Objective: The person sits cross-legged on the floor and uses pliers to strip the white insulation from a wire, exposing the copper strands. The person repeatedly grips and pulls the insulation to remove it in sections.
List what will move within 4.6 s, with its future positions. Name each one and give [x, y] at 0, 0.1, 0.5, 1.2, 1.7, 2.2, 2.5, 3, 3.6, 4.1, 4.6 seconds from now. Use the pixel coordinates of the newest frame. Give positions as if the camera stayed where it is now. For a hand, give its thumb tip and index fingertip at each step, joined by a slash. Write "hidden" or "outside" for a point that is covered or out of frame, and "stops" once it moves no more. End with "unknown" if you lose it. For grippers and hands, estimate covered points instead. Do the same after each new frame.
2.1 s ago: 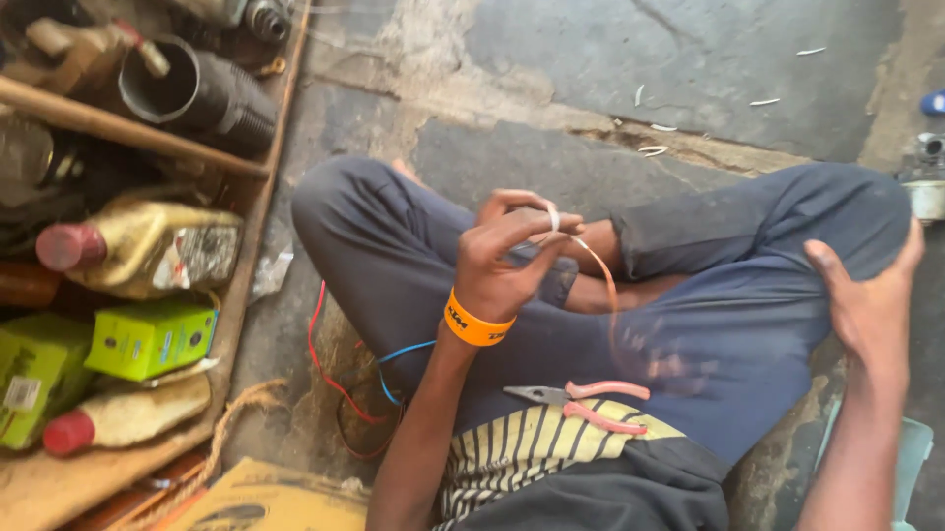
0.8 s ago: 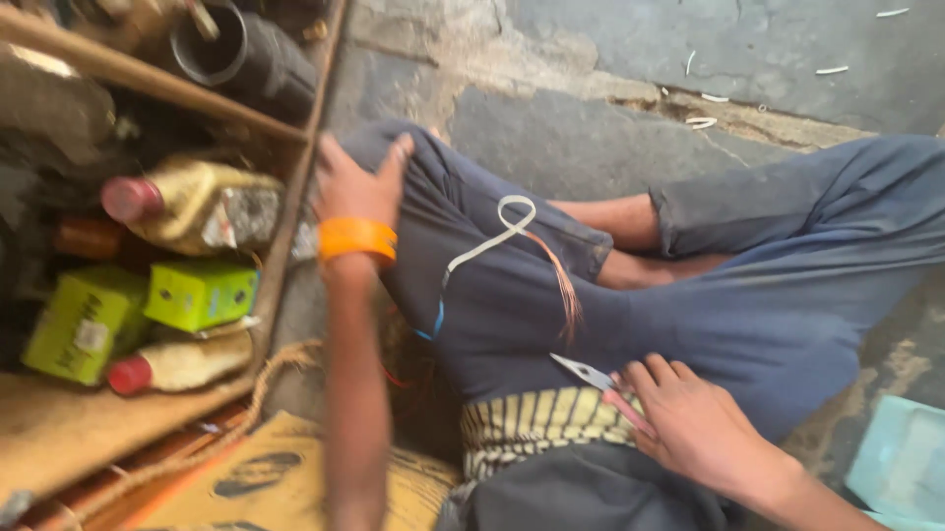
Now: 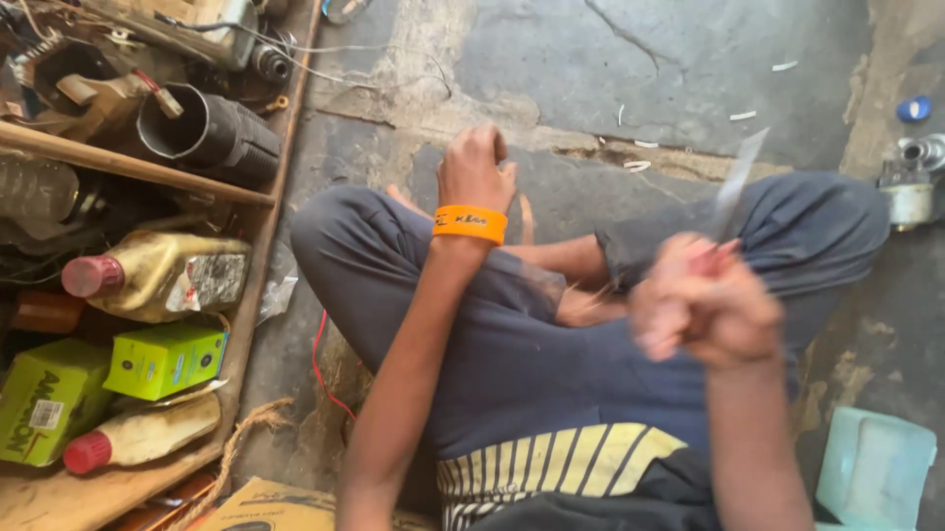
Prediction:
pink-handled needle-nose pliers: [715, 243] [618, 255] [550, 153] [635, 174] [763, 148] [659, 198] [578, 216] [577, 192] [572, 197] stops
white wire with exposed copper strands: [520, 207] [495, 248] [517, 151] [540, 209] [503, 190] [522, 152] [534, 152] [564, 179] stops
left hand: [510, 166]/[498, 155] [509, 153]/[494, 143] [513, 142]/[501, 141] [532, 219]/[533, 226] [488, 197]/[485, 194] [511, 155]/[517, 158] [529, 157]/[536, 158] [561, 180]/[567, 186] [560, 189]/[563, 193] [562, 190]/[558, 191] [566, 186]/[571, 197]
right hand: [683, 290]/[685, 313] [595, 284]/[591, 284] [536, 176]/[527, 178] [628, 195]/[634, 187] [743, 179]/[736, 176] [656, 215]/[633, 194] [585, 242]/[567, 218] [577, 222]/[567, 187] [577, 223]/[566, 188] stops

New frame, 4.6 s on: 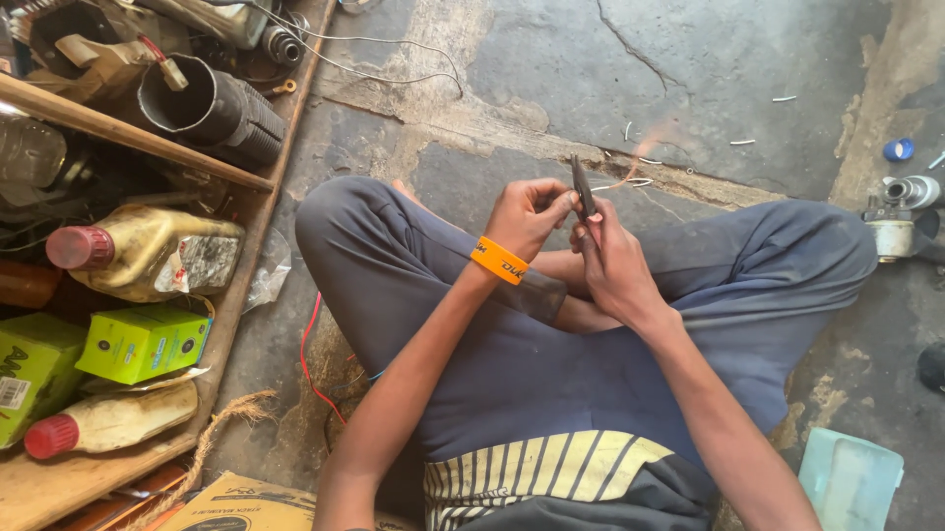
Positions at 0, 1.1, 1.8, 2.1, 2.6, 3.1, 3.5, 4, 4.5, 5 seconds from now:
pink-handled needle-nose pliers: [586, 207] [590, 205] [595, 209] [606, 195] [602, 206] [628, 205] [621, 205] [614, 202] [623, 194] [629, 190]
white wire with exposed copper strands: [576, 193] [580, 195] [578, 200] [593, 197] [602, 155] [622, 165] [603, 183] [591, 184] [588, 180] [584, 180]
left hand: [576, 195]/[579, 206] [576, 198]/[577, 192] [579, 208]/[574, 208] [588, 214]/[599, 234] [599, 129]/[602, 118] [617, 197]/[610, 183] [612, 199]/[596, 187] [609, 196]/[599, 186] [617, 192]/[570, 193] [612, 189]/[560, 197]
right hand: [583, 232]/[580, 204] [589, 233]/[587, 207] [592, 228]/[589, 216] [601, 217]/[598, 212] [595, 219]/[595, 225] [619, 220]/[616, 215] [611, 219]/[608, 213] [607, 218]/[603, 214] [614, 209]/[609, 203] [619, 205]/[620, 188]

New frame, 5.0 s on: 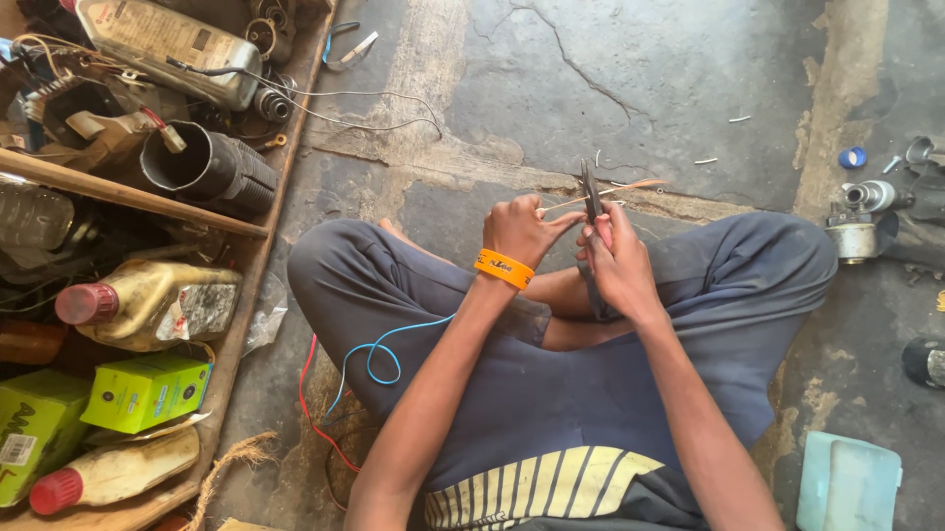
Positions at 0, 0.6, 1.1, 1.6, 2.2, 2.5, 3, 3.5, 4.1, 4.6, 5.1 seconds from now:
pink-handled needle-nose pliers: [595, 214] [604, 207] [619, 204] [623, 204] [635, 201] [634, 200] [644, 198] [660, 194] [672, 215] [563, 230] [545, 234]
white wire with exposed copper strands: [554, 208] [543, 209] [524, 217] [503, 220] [487, 223] [480, 221] [474, 222] [476, 222] [470, 192] [485, 183] [501, 188]
left hand: [581, 214]/[534, 225] [567, 218]/[524, 226] [544, 226]/[504, 233] [521, 225]/[482, 235] [504, 227]/[464, 238] [493, 226]/[456, 237] [488, 225]/[451, 235] [480, 225]/[446, 232] [470, 193]/[471, 200] [496, 199]/[497, 178] [513, 199]/[512, 178]
right hand: [587, 228]/[587, 213] [595, 224]/[602, 205] [610, 219]/[620, 202] [615, 218]/[633, 198] [623, 215]/[649, 197] [625, 215]/[653, 197] [633, 212]/[670, 190] [680, 194]/[684, 194] [681, 219]/[654, 201] [569, 252]/[558, 215] [541, 246]/[539, 244]

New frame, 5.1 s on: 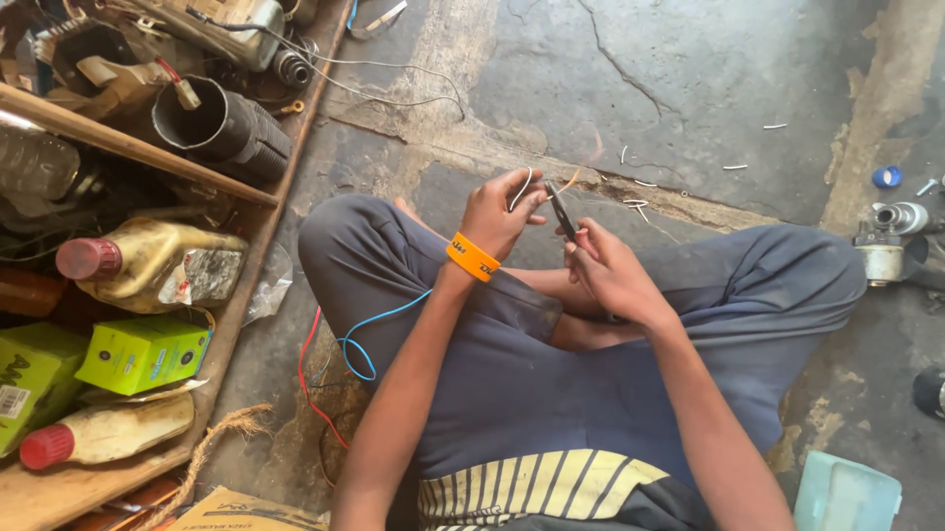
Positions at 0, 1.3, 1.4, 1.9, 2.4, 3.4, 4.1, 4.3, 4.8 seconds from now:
pink-handled needle-nose pliers: [570, 232] [584, 226] [586, 224] [589, 224] [581, 224] [585, 220] [581, 223] stops
white wire with exposed copper strands: [529, 180] [560, 215] [561, 213] [567, 212] [561, 215] [567, 211] [560, 214] stops
left hand: [541, 192]/[541, 170] [567, 209]/[567, 204] [569, 211]/[569, 206] [577, 212]/[572, 208] [572, 213]/[562, 213] [571, 208]/[570, 213] [570, 213]/[564, 213] stops
right hand: [564, 243]/[561, 241] [580, 244]/[581, 207] [583, 241]/[584, 205] [590, 240]/[587, 212] [579, 248]/[577, 217] [578, 239]/[578, 208] [577, 242]/[576, 211] stops

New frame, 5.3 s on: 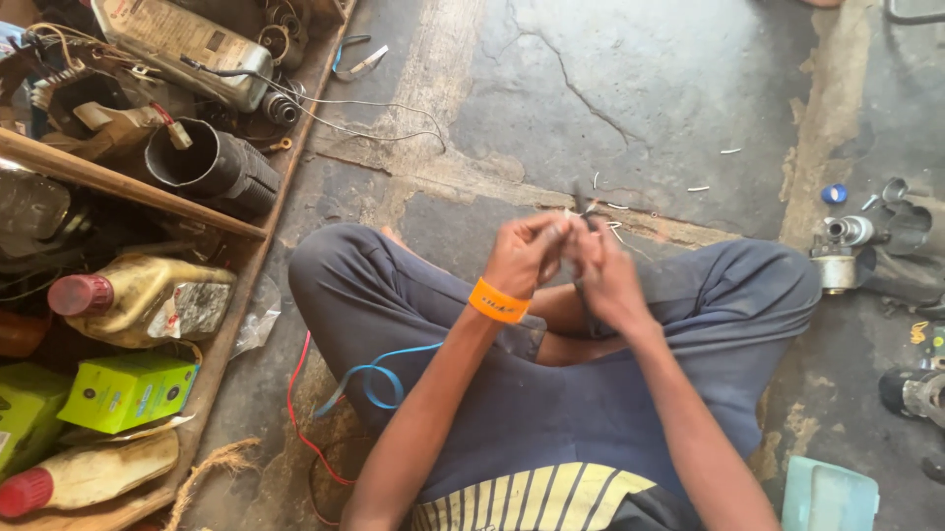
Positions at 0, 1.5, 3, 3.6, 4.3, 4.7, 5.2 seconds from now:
pink-handled needle-nose pliers: [582, 226] [571, 239] [570, 240] [578, 241] [598, 227] [607, 227] [612, 221]
white wire with exposed copper strands: [565, 215] [560, 230] [550, 237] [550, 235] [541, 230] stops
left hand: [559, 225]/[576, 234] [564, 239]/[554, 239] [566, 243]/[544, 250] [572, 237]/[533, 251] [572, 236]/[527, 244] [573, 239]/[528, 243] [573, 245]/[527, 245]
right hand: [580, 239]/[581, 224] [574, 258]/[566, 238] [570, 257]/[564, 235] [572, 252]/[569, 241] [588, 241]/[589, 222] [598, 238]/[602, 215] [602, 236]/[607, 214]

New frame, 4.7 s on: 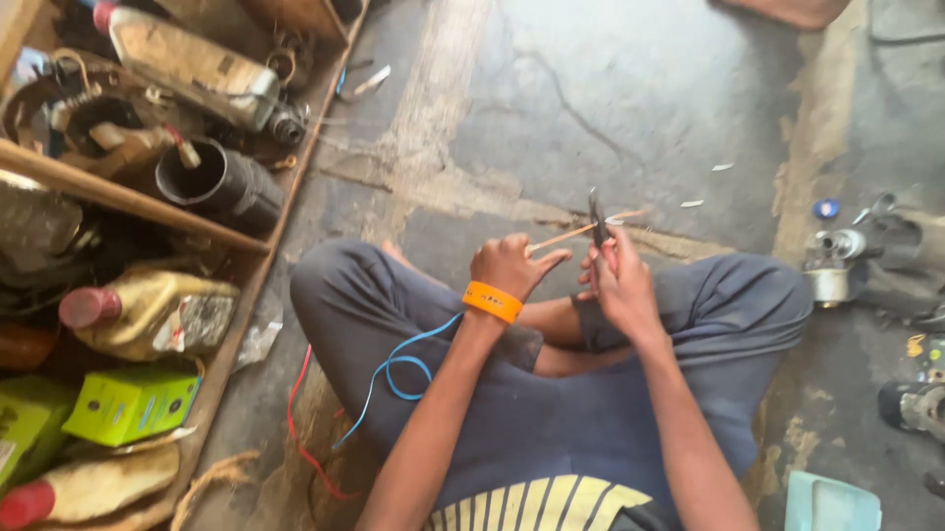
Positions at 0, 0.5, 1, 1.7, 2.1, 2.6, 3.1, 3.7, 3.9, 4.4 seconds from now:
pink-handled needle-nose pliers: [601, 237] [606, 231] [610, 229] [607, 224] [616, 223] [617, 223] [622, 220] [621, 218] [726, 213] [604, 238]
white wire with exposed copper strands: [542, 245] [538, 243] [534, 246] [509, 260] [494, 263] [494, 272] [460, 263] [448, 258] [372, 255] [452, 206]
left hand: [568, 249]/[524, 254] [568, 255]/[524, 256] [561, 260]/[518, 259] [535, 275]/[490, 275] [518, 275]/[473, 278] [519, 289]/[473, 288] [481, 271]/[439, 276] [463, 261]/[426, 275] [397, 246]/[361, 279] [470, 196]/[442, 234]
right hand: [592, 248]/[596, 226] [596, 246]/[601, 225] [600, 242]/[606, 225] [599, 241]/[607, 219] [606, 238]/[615, 218] [607, 235]/[616, 216] [609, 233]/[617, 217] [608, 234]/[610, 216] [693, 210]/[684, 205] [606, 239]/[594, 235]

